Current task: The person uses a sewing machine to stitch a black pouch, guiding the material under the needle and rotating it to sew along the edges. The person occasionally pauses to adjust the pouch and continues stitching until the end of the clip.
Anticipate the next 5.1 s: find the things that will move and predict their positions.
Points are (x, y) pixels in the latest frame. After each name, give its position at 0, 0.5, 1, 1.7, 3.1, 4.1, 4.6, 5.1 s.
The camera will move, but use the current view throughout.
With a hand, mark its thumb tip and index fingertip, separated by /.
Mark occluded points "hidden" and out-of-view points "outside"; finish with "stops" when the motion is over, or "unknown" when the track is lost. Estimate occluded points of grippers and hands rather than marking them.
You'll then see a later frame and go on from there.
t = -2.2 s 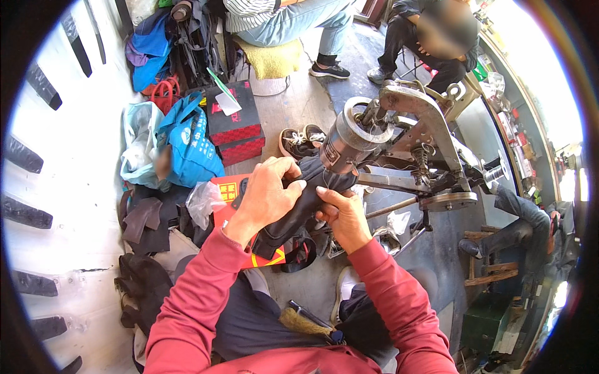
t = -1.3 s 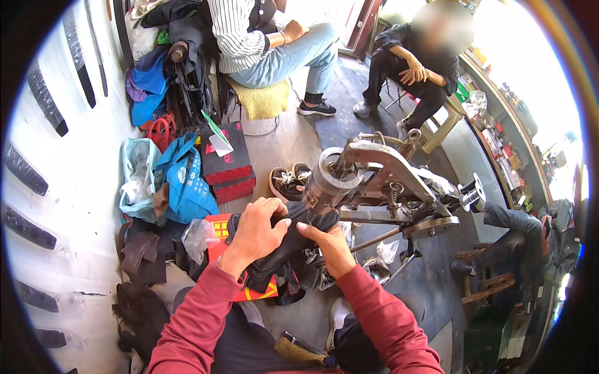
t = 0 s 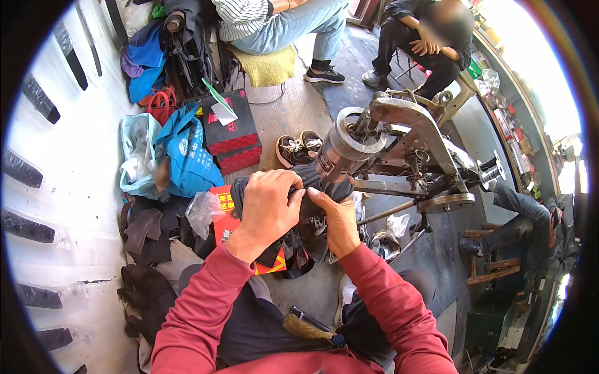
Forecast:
black pouch: (303, 208) (302, 208) (301, 208) (297, 210) (299, 218) (308, 222) stops
left hand: (301, 192)/(296, 187) (300, 187)/(295, 184) (298, 189)/(290, 183) (298, 187)/(291, 176) (303, 194)/(299, 191) (308, 194)/(309, 180) (307, 196)/(310, 170) (304, 198)/(305, 173)
right hand: (313, 190)/(314, 181) (314, 191)/(312, 183) (312, 191)/(313, 182) (311, 188)/(311, 180) (361, 208)/(363, 198) (429, 224)/(431, 220) (422, 221)/(433, 214) (414, 216)/(419, 214)

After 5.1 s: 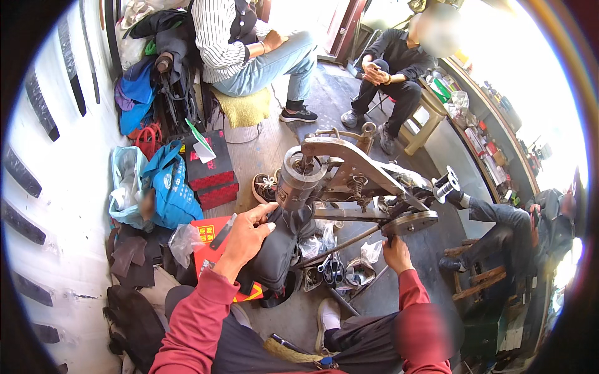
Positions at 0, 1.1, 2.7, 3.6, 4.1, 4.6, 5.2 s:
right hand: (384, 241)/(390, 238) (385, 241)/(390, 238) (382, 241)/(383, 242) (382, 241)/(383, 240) (431, 224)/(433, 224) (385, 241)/(391, 234) (351, 252)/(350, 248)

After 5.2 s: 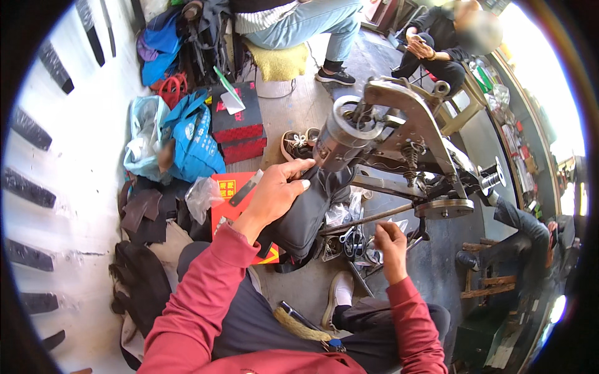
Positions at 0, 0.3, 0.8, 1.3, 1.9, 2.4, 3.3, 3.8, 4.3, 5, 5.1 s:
left hand: (305, 183)/(312, 162) (307, 182)/(316, 161) (309, 181)/(321, 162) (303, 183)/(315, 162) (306, 181)/(303, 177) (304, 181)/(313, 168) (300, 181)/(310, 170) (303, 180)/(307, 172) (308, 180)/(309, 176) (305, 179)/(314, 167) (309, 179)/(308, 178)
right hand: (379, 227)/(378, 223) (348, 194)/(360, 174) (353, 187)/(353, 180) (415, 219)/(418, 221) (465, 212)/(464, 212) (413, 218)/(411, 220) (435, 211)/(434, 214) (435, 219)/(438, 213) (462, 211)/(463, 213) (433, 213)/(434, 213) (457, 209)/(458, 210)

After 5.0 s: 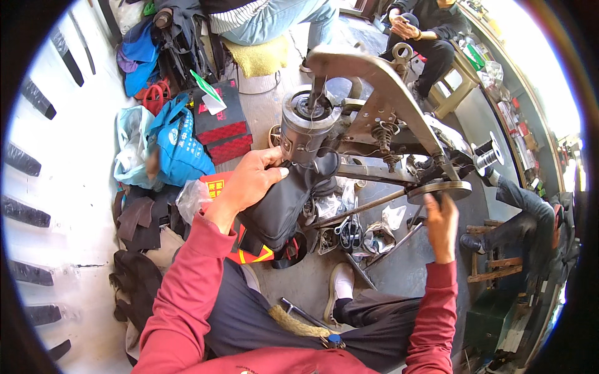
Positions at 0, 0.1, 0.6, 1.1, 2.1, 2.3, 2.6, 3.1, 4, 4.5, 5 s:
black pouch: (283, 204) (281, 205) (282, 204) (281, 203) (280, 196) (281, 195) (286, 195) (289, 195) stops
left hand: (284, 174)/(294, 160) (288, 173)/(288, 172) (290, 171)/(286, 171) (285, 172)/(295, 163) (284, 167)/(283, 154) (282, 168)/(278, 161) (285, 166)/(277, 162) (286, 167)/(281, 162) (285, 169)/(279, 167) (283, 172)/(288, 154) (286, 172)/(293, 154)
right hand: (429, 198)/(430, 197) (454, 193)/(456, 193) (414, 207)/(417, 203) (461, 195)/(461, 195) (332, 197)/(333, 181) (313, 191)/(312, 181) (318, 181)/(314, 190) (328, 176)/(327, 187) (362, 190)/(359, 186) (420, 207)/(419, 205) (318, 167)/(332, 175)

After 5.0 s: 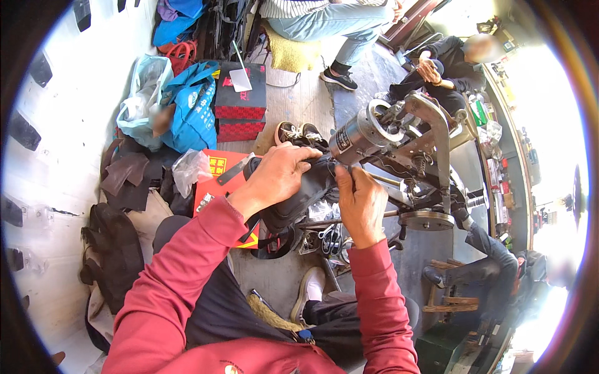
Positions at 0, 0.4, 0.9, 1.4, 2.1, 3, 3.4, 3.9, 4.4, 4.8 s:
left hand: (308, 167)/(320, 153) (308, 167)/(320, 154) (307, 165)/(321, 152) (303, 161)/(317, 152) (302, 163)/(314, 153) stops
right hand: (340, 171)/(349, 182) (345, 167)/(348, 184) (394, 229)/(400, 241) (394, 226)/(392, 232) (402, 229)/(400, 233) (401, 223)/(399, 230) (432, 233)/(433, 234) (437, 223)/(434, 227) (394, 227)/(392, 231) (440, 228)/(440, 230)

